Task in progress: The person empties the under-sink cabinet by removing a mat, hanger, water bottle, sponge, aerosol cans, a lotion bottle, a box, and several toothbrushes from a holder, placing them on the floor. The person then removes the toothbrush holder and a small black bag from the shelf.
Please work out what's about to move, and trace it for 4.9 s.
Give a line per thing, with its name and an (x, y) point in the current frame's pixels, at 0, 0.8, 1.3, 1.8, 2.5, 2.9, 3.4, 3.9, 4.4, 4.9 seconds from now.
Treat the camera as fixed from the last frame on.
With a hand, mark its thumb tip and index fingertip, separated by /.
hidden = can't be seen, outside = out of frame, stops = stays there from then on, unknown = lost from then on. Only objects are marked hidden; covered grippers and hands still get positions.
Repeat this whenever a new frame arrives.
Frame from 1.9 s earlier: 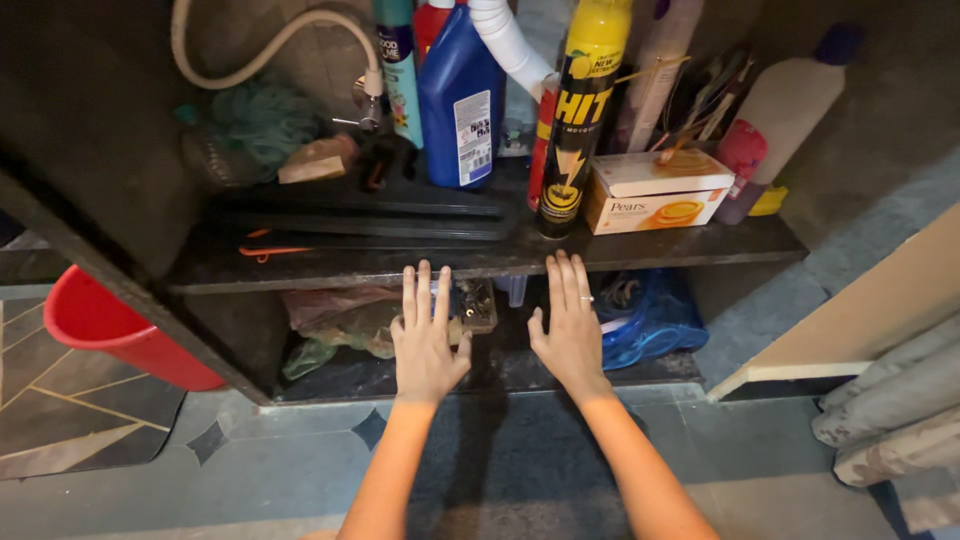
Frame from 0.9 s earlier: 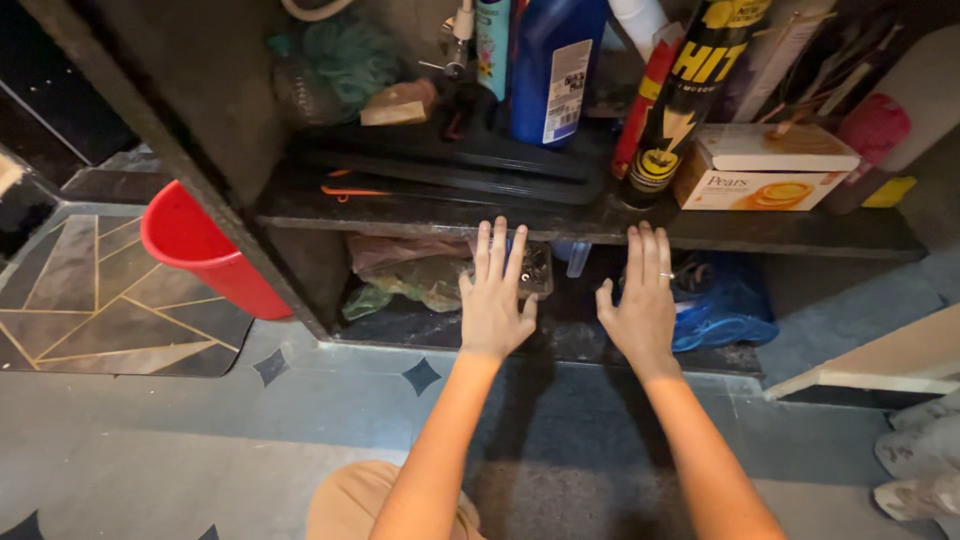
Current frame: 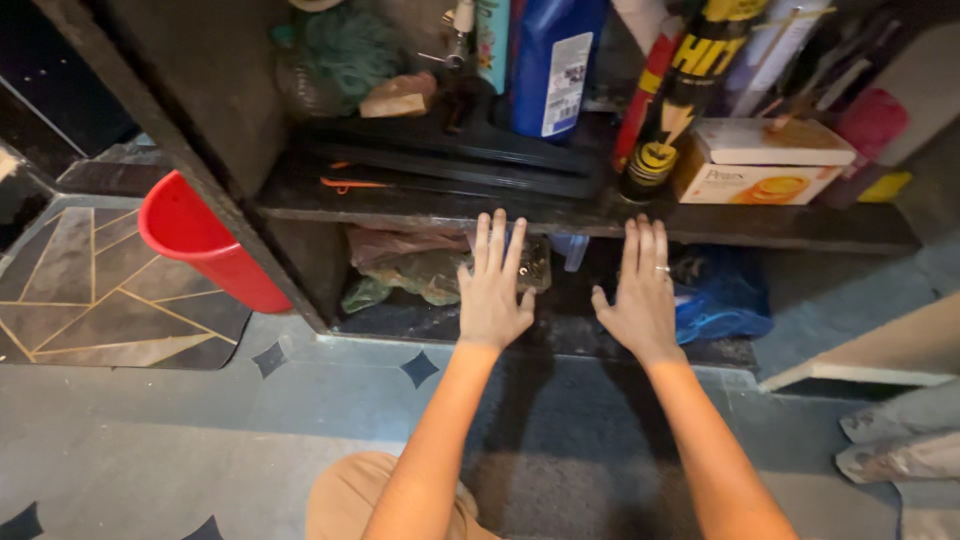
dark grey fluffy mat: (574, 447) (574, 447) (574, 447) (574, 447) (574, 447) (574, 447) (565, 431) (564, 430) (578, 435) (573, 425)
left hand: (530, 296)/(520, 216) (521, 298)/(518, 218) (522, 298)/(521, 218) (524, 304)/(518, 222) (534, 461)/(522, 403) (518, 439)/(485, 392) (477, 403)/(447, 401) (464, 404)/(447, 406) (487, 389)/(473, 395) (454, 368)/(433, 372)
right hand: (595, 292)/(634, 222) (607, 295)/(636, 222) (606, 293)/(635, 224) (600, 320)/(624, 249) (557, 449)/(567, 401) (567, 443)/(595, 395) (624, 407)/(689, 401) (640, 425)/(683, 411) (653, 405)/(682, 415) (668, 379)/(690, 360)

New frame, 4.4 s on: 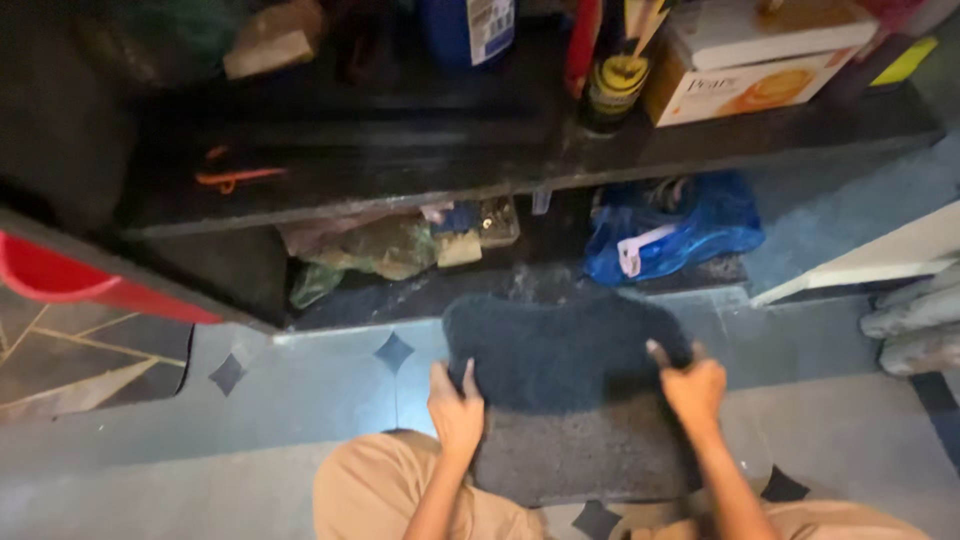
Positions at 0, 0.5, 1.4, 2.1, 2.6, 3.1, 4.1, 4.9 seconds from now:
dark grey fluffy mat: (573, 397) (563, 421) outside (245, 11) (245, 11) (307, 20) (514, 334) (489, 425)
left hand: (468, 362)/(454, 369) (412, 379)/(388, 385) (276, 69)/outside (394, 290)/(390, 248) (391, 192)/(381, 151) outside (393, 445)/(442, 339) (506, 442)/(490, 356)
right hand: (649, 345)/(680, 349) (670, 350)/(695, 320) (358, 67)/(371, 92) (429, 254)/(415, 222) (458, 221)/(459, 134) (461, 232)/(460, 130) (648, 309)/(637, 266) (684, 330)/(685, 298)

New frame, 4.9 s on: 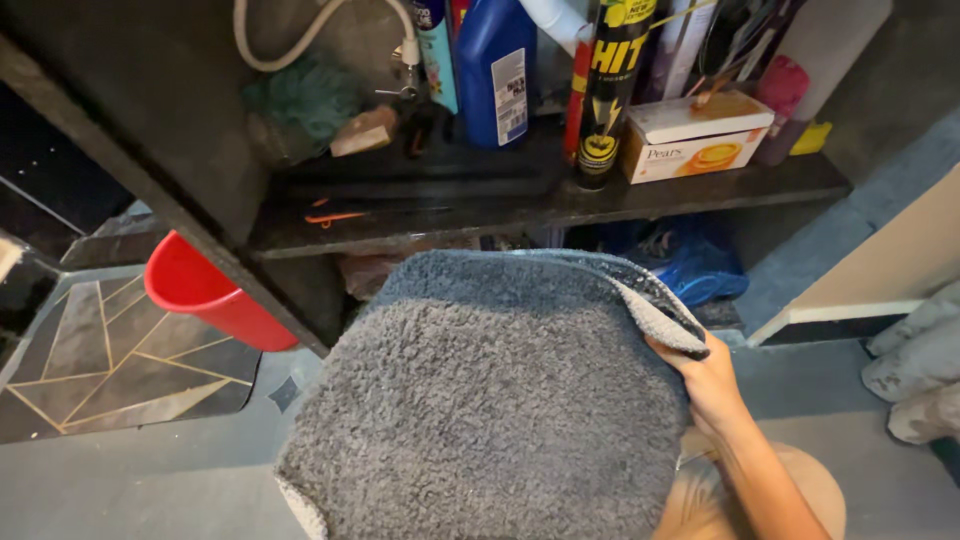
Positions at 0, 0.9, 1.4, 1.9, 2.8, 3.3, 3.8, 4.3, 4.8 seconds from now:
dark grey fluffy mat: (495, 397) outside hidden hidden hidden hidden hidden hidden outside
bunch of grey and orange hangers: (420, 183) (420, 183) (420, 183) (420, 183) (438, 199) (440, 243) (471, 303) (496, 375) (520, 411)
left hand: (505, 398)/(497, 349) outside/(147, 522) (301, 496)/(274, 449) (514, 300)/(513, 248) (446, 222)/(428, 206) (447, 270)/(445, 244) (480, 344)/(487, 330) (515, 423)/(514, 419) (503, 438)/(510, 414)
right hand: (654, 342)/(654, 318) (415, 499)/(409, 456) (416, 417)/(425, 381) (549, 283)/(558, 258) (475, 224)/(489, 198) (507, 266)/(505, 237) (555, 348)/(544, 318) (577, 454)/(578, 354) (590, 458)/(576, 387)

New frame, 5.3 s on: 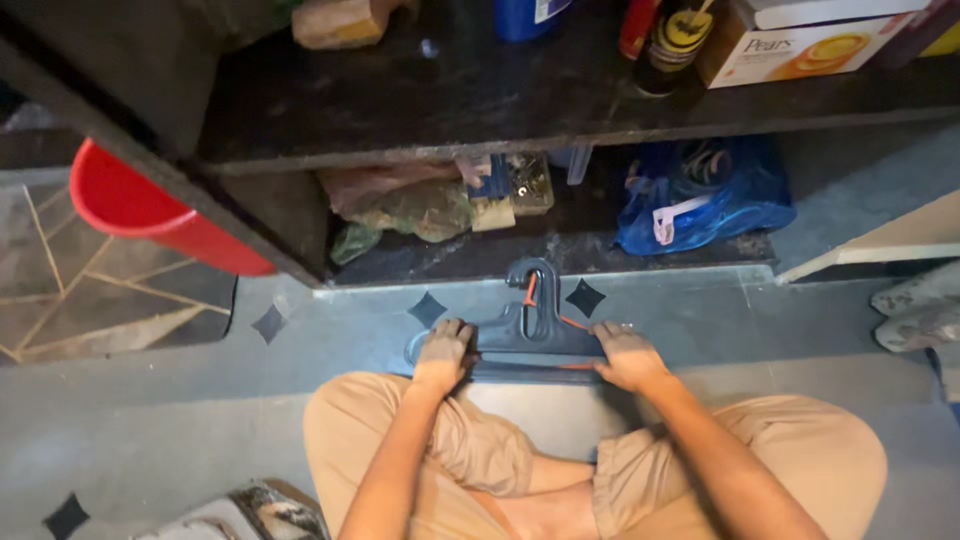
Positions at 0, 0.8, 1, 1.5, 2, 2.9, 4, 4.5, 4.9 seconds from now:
bunch of grey and orange hangers: (525, 342) (525, 366) (529, 362) (479, 338) outside (204, 524) stops
small plastic bag with yellow block: (345, 21) (345, 21) (345, 21) (345, 21) (345, 21) (345, 21) (345, 21) (419, 72) (515, 360)
left hand: (471, 357)/(469, 330) (476, 403)/(451, 343) (477, 394)/(460, 339) (383, 348)/(382, 335) outside (353, 522)/(335, 490) (393, 86)/(347, 25) (441, 108)/(411, 75) (465, 287)/(453, 301)
right hand: (594, 364)/(592, 328) (579, 394)/(572, 332) (580, 378)/(577, 329) (558, 336)/(542, 307) outside (345, 448)/(306, 440) (476, 172)/(473, 70) (477, 157)/(483, 59) (537, 289)/(543, 257)

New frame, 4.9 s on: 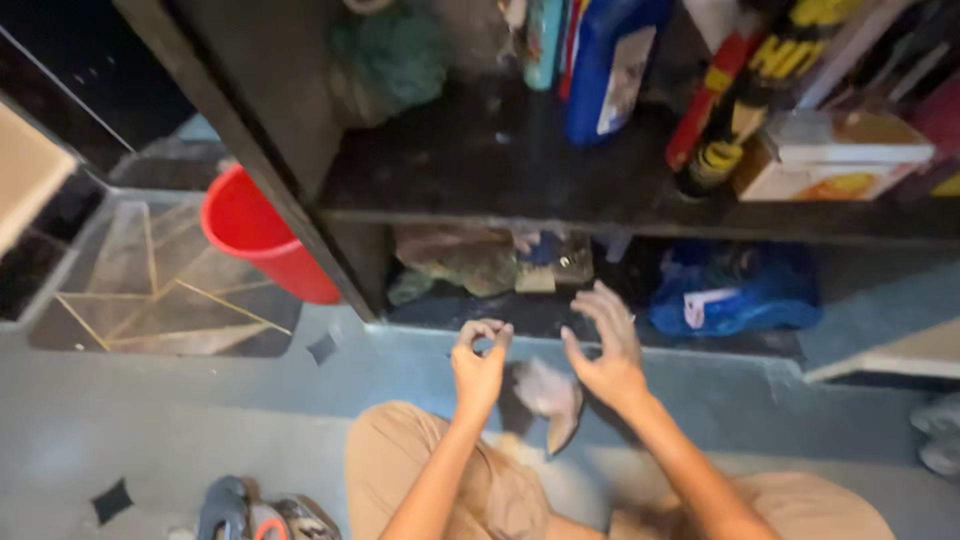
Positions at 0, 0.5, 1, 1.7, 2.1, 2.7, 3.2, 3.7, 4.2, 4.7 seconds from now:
small plastic bag with yellow block: (546, 402) (608, 429) (577, 408) (546, 397) (318, 399) (305, 395) stops
small water bottle with teal cap: (354, 83) hidden hidden hidden hidden hidden hidden (412, 153) (533, 392) (506, 407)
left hand: (507, 332)/(495, 343) (544, 448)/(537, 429) (542, 430)/(535, 421) (531, 412)/(518, 390) (317, 443)/(300, 425) (363, 321)/(360, 309) (408, 123)/(383, 56) (449, 181)/(365, 117) (573, 423)/(504, 354) (536, 429)/(470, 369)
right hand: (571, 341)/(579, 313) (632, 404)/(630, 392) (594, 408)/(601, 393) (614, 414)/(612, 395) (588, 420)/(586, 406) (551, 328)/(547, 320) (561, 190)/(597, 145) (556, 190)/(591, 136) (574, 381)/(568, 350) (527, 403)/(525, 372)

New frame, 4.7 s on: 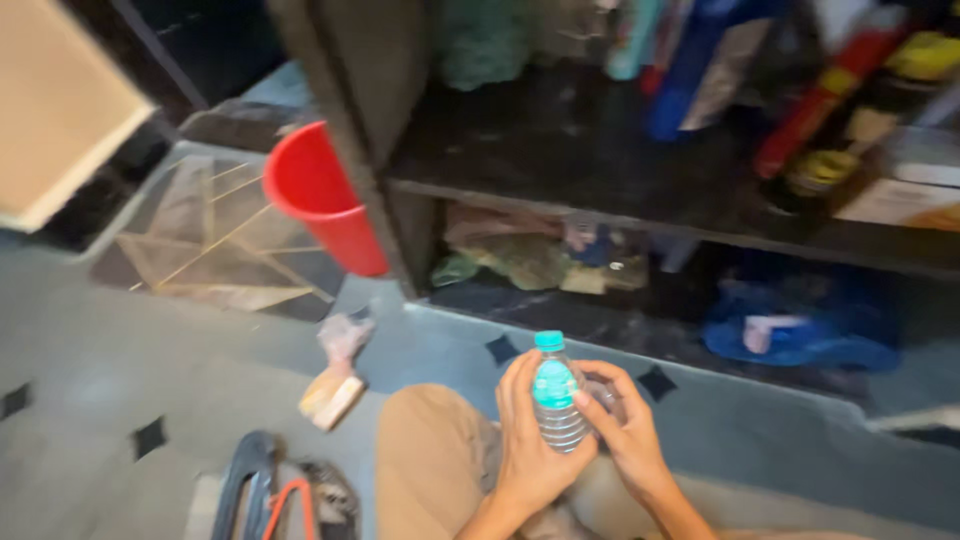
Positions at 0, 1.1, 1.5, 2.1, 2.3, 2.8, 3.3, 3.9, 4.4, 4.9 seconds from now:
small water bottle with teal cap: (558, 396) hidden hidden (354, 428) (354, 428) (354, 428) (354, 428) (354, 428) hidden hidden
teal bath loofah: (485, 42) (485, 42) outside (553, 232) (566, 307) (401, 420) outside hidden hidden hidden
left hand: (588, 424)/(532, 350) (491, 164)/(477, 122) (499, 33)/(477, 18) (508, 268)/(518, 263) (503, 339)/(517, 329) (413, 469)/(381, 455) outside (451, 429)/(401, 391) (753, 301)/(771, 269) (840, 206)/(820, 151)
right hand: (577, 396)/(579, 365) (555, 148)/(573, 114) (554, 141)/(592, 74) (589, 261)/(615, 225) (591, 341)/(623, 296) (442, 438)/(445, 386) outside/(337, 492) (502, 427)/(507, 381) (768, 307)/(794, 271) (799, 364)/(862, 336)

